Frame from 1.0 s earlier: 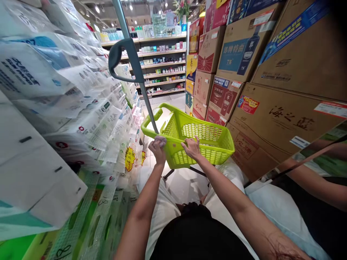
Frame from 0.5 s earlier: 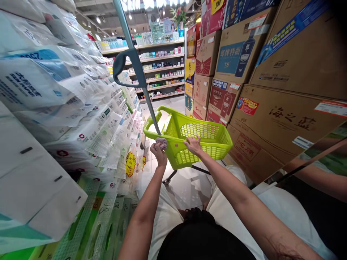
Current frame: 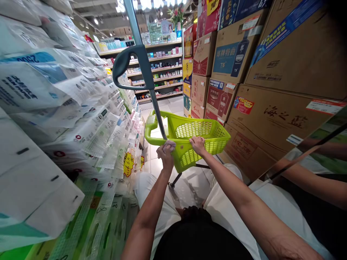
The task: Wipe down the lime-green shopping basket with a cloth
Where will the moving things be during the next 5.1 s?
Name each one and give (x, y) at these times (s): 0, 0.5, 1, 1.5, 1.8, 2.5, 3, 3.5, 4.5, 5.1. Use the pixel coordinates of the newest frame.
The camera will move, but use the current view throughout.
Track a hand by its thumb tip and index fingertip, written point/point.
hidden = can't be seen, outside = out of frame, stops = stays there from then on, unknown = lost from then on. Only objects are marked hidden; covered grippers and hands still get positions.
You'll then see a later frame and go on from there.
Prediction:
lime-green shopping basket cart: (186, 139) (189, 139) (190, 138) (193, 140) (192, 140) (193, 139) (193, 138) (196, 138) (194, 140) (189, 138)
pale purple cloth: (169, 146) (159, 133) (156, 119) (164, 120) (163, 124) (167, 134) (164, 135) (165, 139) (169, 139) (160, 144)
left hand: (171, 151)/(172, 149) (158, 139)/(159, 131) (150, 112)/(158, 114) (157, 110)/(164, 115) (167, 122)/(163, 117) (169, 142)/(174, 138) (166, 144)/(169, 138) (167, 144)/(170, 140) (167, 141)/(169, 141) (161, 147)/(162, 143)
right hand: (190, 139)/(191, 144) (191, 140)/(192, 145) (189, 141)/(188, 145) (192, 141)/(191, 144) (194, 140)/(193, 144) (194, 139)/(194, 144) (195, 139)/(195, 145) (199, 140)/(199, 144) (194, 140)/(195, 146) (197, 140)/(197, 145)

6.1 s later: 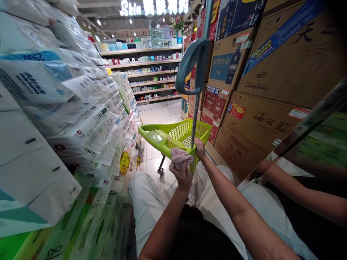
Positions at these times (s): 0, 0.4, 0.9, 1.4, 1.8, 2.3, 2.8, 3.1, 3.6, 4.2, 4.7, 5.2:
pale purple cloth: (181, 157) (175, 152) (161, 141) (153, 143) (150, 140) (151, 132) (157, 133) (171, 134) (176, 137) (170, 135) (188, 139) (186, 140)
left hand: (181, 163)/(182, 159) (173, 155)/(174, 149) (165, 145)/(164, 141) (157, 146)/(154, 142) (155, 142)/(153, 139) (153, 133)/(155, 132) (157, 135)/(159, 134) (172, 139)/(174, 138) (180, 135)/(182, 137) (175, 137)/(175, 140) (184, 142)/(191, 141) (182, 143)/(188, 143)
right hand: (194, 141)/(195, 147) (195, 140)/(194, 143) (189, 147)/(187, 152) (190, 145)/(193, 153) (192, 146)/(195, 153) (194, 146)/(196, 153) (200, 147)/(202, 153) (205, 145)/(207, 151) stops

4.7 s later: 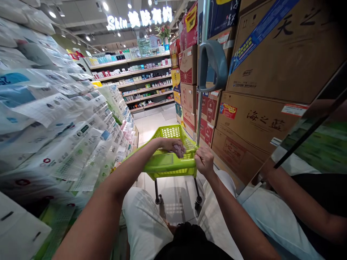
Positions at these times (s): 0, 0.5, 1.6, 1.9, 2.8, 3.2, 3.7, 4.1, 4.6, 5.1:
pale purple cloth: (179, 149) (179, 150) (159, 149) (147, 152) (155, 161) (152, 166) (157, 164) (171, 162) (177, 170) (171, 159)
left hand: (176, 153)/(183, 151) (174, 153)/(181, 153) (160, 156)/(165, 156) (148, 152)/(153, 149) (153, 163)/(158, 158) (151, 162)/(153, 156) (162, 165)/(165, 159) (173, 167)/(177, 161) (174, 172)/(179, 167) (172, 158)/(178, 160)
right hand: (196, 155)/(199, 162) (196, 155)/(199, 162) (200, 152)/(202, 159) (201, 151)/(201, 157) (194, 150)/(193, 154) (193, 149)/(193, 153) (198, 146)/(197, 149) (191, 148)/(186, 144) (196, 146)/(189, 144) (197, 148)/(189, 147)

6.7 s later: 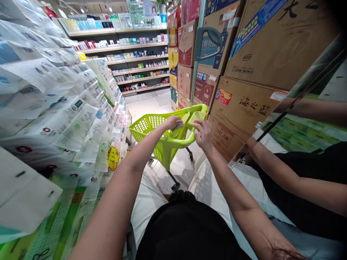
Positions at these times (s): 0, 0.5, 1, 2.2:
pale purple cloth: (178, 123) (157, 128) (162, 134) (165, 144)
left hand: (178, 124)/(180, 124) (159, 128)/(162, 128) (165, 134)/(164, 128) (167, 145)/(161, 141)
right hand: (194, 129)/(188, 126) (191, 132)/(185, 133) (190, 130)/(183, 131) (190, 126)/(187, 130)

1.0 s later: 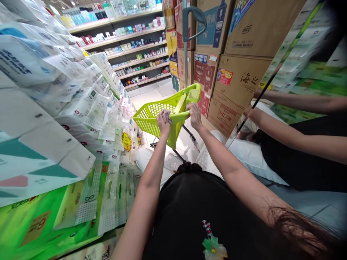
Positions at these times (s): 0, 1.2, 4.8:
pale purple cloth: (165, 116) (169, 125) hidden
left hand: (168, 115)/(167, 110) (171, 126)/(165, 124) unknown

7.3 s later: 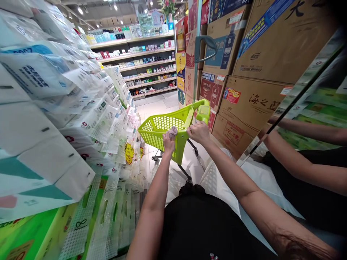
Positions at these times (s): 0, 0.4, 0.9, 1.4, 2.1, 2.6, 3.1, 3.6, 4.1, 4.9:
pale purple cloth: (172, 133) (170, 132) (167, 135) (167, 135) (175, 136) (174, 135) (173, 137) (171, 136) (167, 137) (164, 141)
left hand: (171, 133)/(171, 131) (169, 133)/(170, 132) (167, 136)/(167, 134) (168, 140)/(166, 134) (176, 138)/(175, 134) (175, 140)/(175, 133) (174, 141)/(173, 133) (170, 142)/(171, 135) (167, 142)/(168, 136) (168, 143)/(163, 139)
right hand: (186, 128)/(188, 133) (195, 123)/(195, 127) (199, 121)/(200, 124) (200, 122)/(202, 123) (203, 120)/(203, 124) (202, 120)/(203, 124) (203, 121)/(204, 125) (203, 121)/(203, 125) (202, 122)/(202, 125) (204, 122)/(205, 127)

